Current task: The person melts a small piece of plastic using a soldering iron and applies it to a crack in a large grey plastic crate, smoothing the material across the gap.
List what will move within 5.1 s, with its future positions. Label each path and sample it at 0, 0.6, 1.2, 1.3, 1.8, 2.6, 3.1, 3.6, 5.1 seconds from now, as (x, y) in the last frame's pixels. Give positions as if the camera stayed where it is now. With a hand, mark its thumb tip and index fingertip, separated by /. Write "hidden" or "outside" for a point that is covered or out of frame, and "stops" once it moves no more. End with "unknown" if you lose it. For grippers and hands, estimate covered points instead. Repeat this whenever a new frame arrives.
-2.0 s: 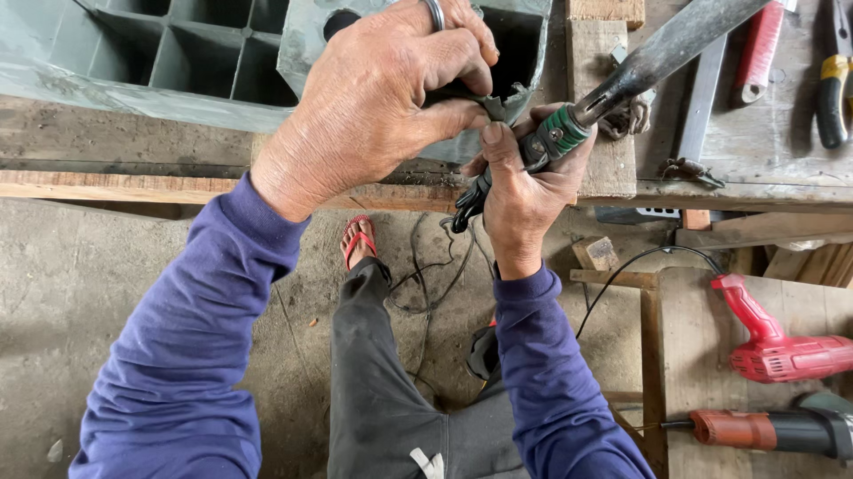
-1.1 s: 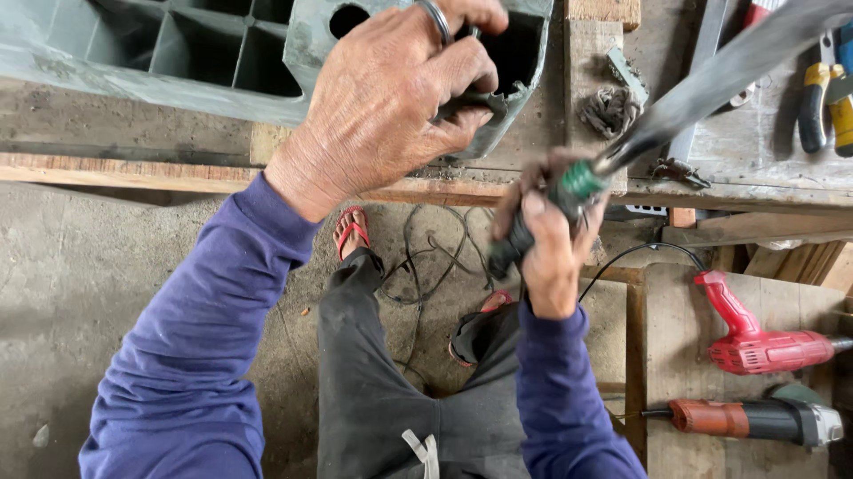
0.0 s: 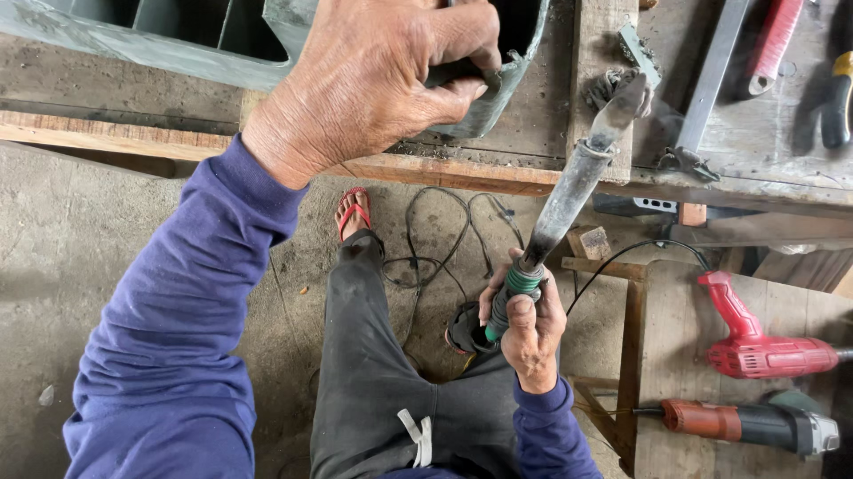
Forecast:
soldering iron with green handle: (548, 233) (540, 240) (521, 230) (521, 229) (522, 225) (527, 241) (520, 241) (515, 226) hidden
large grey plastic crate: (260, 32) (260, 32) (260, 32) (260, 32) (260, 32) (260, 32) (260, 32) (260, 32) (261, 11)
small dark grey plastic piece: (467, 72) (469, 80) (470, 81) (469, 83) (470, 94) (468, 104) (472, 111) (474, 104) (470, 75)
left hand: (472, 84)/(467, 72) (477, 90)/(473, 72) (472, 89)/(463, 69) (471, 90)/(466, 70) (469, 113)/(462, 81) (475, 116)/(463, 88) (483, 120)/(467, 95) (479, 117)/(468, 93) (457, 94)/(458, 62)
right hand: (521, 304)/(515, 253) (511, 314)/(513, 269) (527, 306)/(507, 271) (527, 302)/(505, 270) (530, 283)/(515, 264) (530, 288)/(513, 277) (525, 284)/(508, 276) (517, 277)/(504, 263) unknown

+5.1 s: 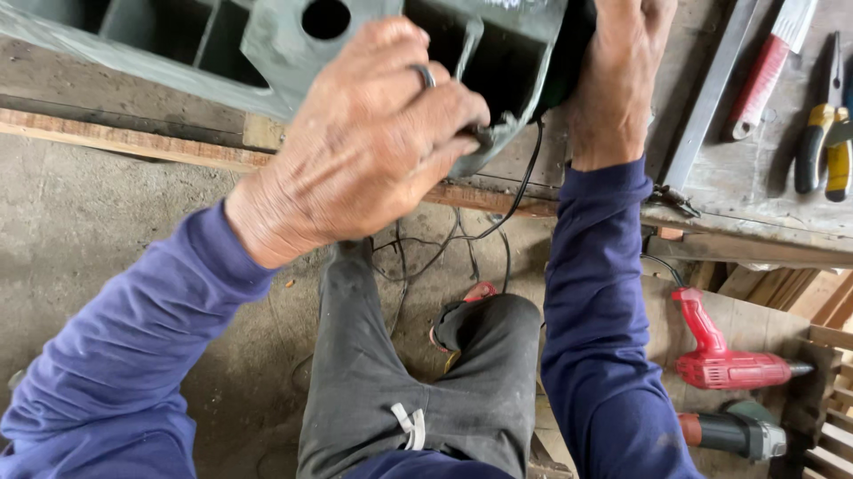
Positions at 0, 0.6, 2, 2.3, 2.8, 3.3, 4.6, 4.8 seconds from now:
soldering iron with green handle: hidden (675, 25) (501, 303) (496, 297) (493, 292) (502, 305) (487, 295) (487, 291)
large grey plastic crate: (260, 43) (284, 83) stops
small dark grey plastic piece: (473, 134) (485, 238) (483, 210) stops
left hand: (459, 149)/(462, 123) (467, 235)/(477, 213) (477, 223)/(476, 195) (470, 215)/(476, 193) stops

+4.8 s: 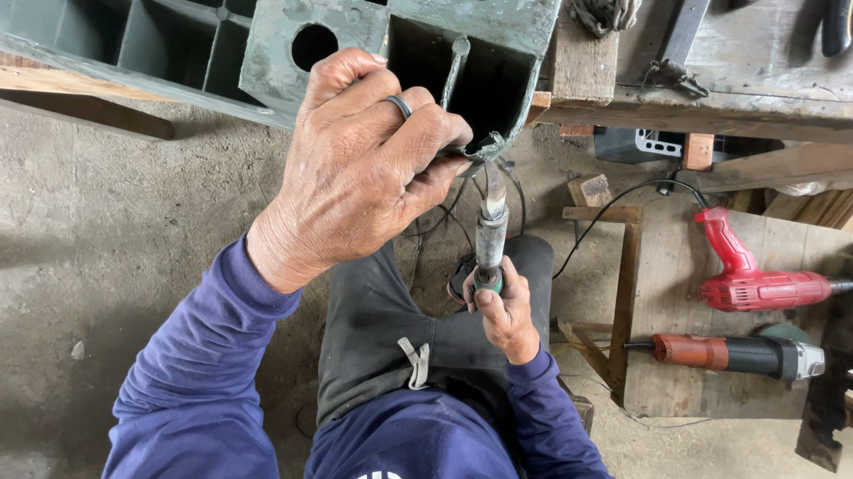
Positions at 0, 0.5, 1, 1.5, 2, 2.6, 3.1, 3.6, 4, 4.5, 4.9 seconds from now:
left hand: (452, 166)/(451, 139) (457, 161)/(459, 135) (456, 163)/(458, 138) (458, 161)/(457, 134) (461, 161)/(463, 137) (458, 160)/(460, 136) (458, 162)/(460, 137) (457, 157)/(460, 133) (456, 161)/(459, 137) (453, 161)/(461, 135) (452, 164)/(449, 108)
right hand: (482, 291)/(473, 272) (476, 286)/(474, 269) (475, 285)/(473, 270) (488, 298)/(474, 276) (483, 293)/(469, 266) (469, 281)/(470, 266) (469, 279)/(473, 269) (484, 301)/(471, 271) (480, 297)/(466, 270) (468, 286)/(466, 269) (469, 278)/(475, 273)

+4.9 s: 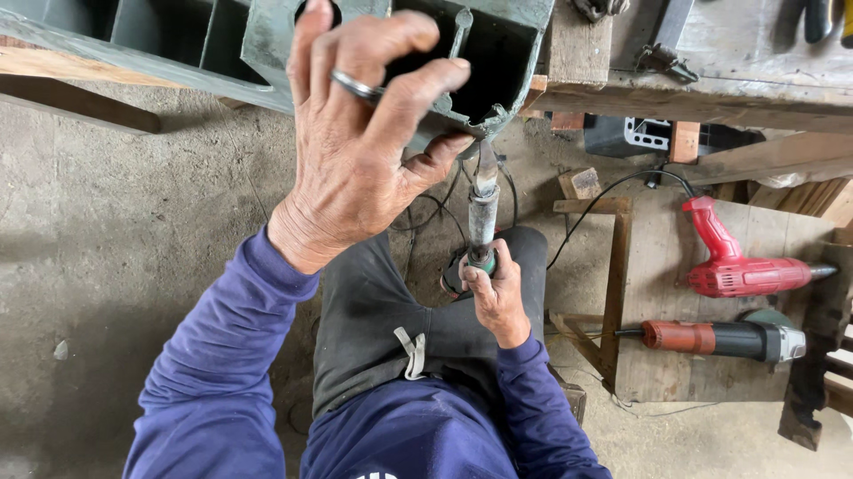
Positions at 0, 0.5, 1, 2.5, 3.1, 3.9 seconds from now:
soldering iron with green handle: (482, 229) (496, 232) (511, 235) (518, 239) (506, 223) (503, 229)
left hand: (453, 140)/(451, 78) (455, 141)/(427, 88) (451, 146)/(427, 96) (440, 143)/(448, 85) stops
right hand: (467, 264)/(472, 259) (494, 280)/(495, 273) (504, 289)/(503, 270) (495, 294)/(526, 264) (497, 284)/(531, 243) (490, 298)/(526, 255)

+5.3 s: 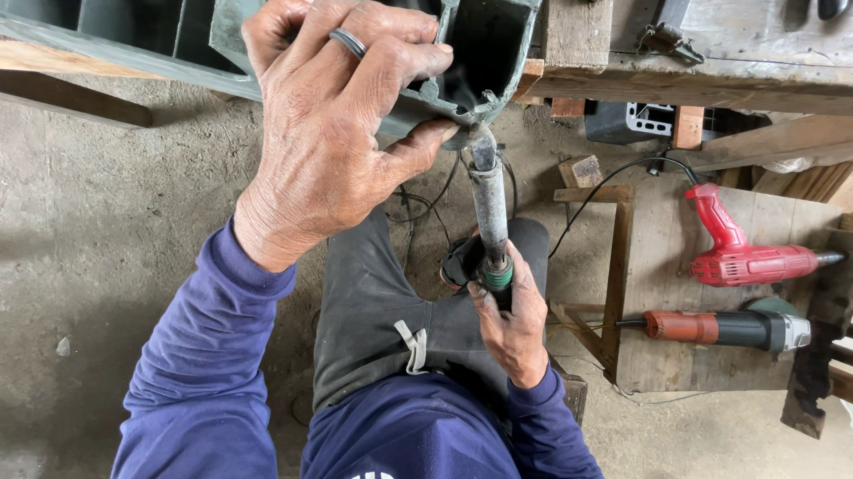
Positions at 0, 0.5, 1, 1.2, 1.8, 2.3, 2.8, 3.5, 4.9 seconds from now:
soldering iron with green handle: (492, 218) (492, 217) (492, 215) (497, 210) (499, 222) (491, 215) (492, 213) (505, 207) (497, 215)
right hand: (473, 281)/(504, 239) (474, 277)/(504, 236) (476, 275)/(506, 235) (483, 264)/(515, 226) (489, 274)/(519, 237) (486, 268)/(516, 234) (484, 264)/(516, 229) (496, 257)/(530, 221) (484, 278)/(523, 237)

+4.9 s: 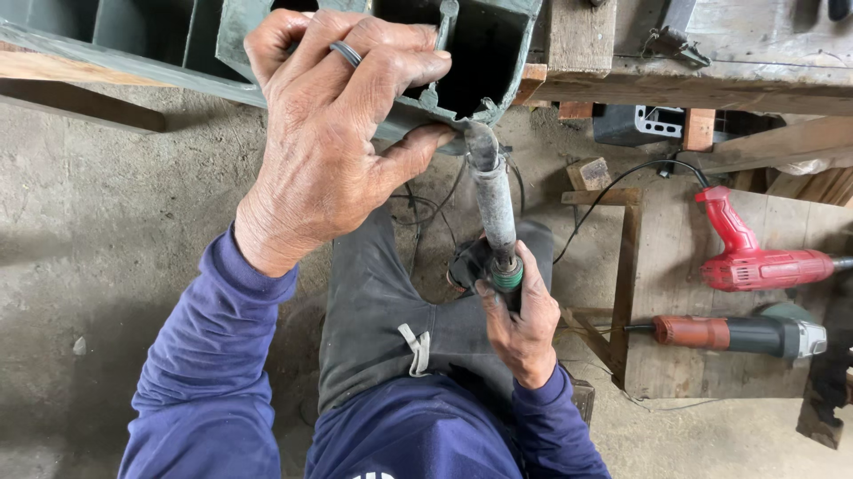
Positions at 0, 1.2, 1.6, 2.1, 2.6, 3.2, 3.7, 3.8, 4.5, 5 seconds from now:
soldering iron with green handle: (497, 218) (495, 215) (503, 223) (491, 220) (496, 215) (522, 218) (552, 250) (565, 262) (482, 264) (592, 230)
left hand: (429, 140)/(429, 76) (438, 145)/(432, 79) (437, 141)/(434, 76) (439, 144)/(433, 80) (439, 148)/(437, 81) (424, 143)/(425, 83) (417, 148)/(400, 87) (416, 146)/(398, 88) (409, 150)/(410, 111) (634, 65)/outside
right hand: (484, 281)/(522, 241) (487, 267)/(513, 229) (490, 279)/(511, 242) (488, 270)/(511, 231) (488, 262)/(518, 227) (510, 293)/(544, 243) (522, 344)/(558, 291) (517, 345)/(548, 297) (458, 334)/(477, 297) (526, 284)/(551, 254)

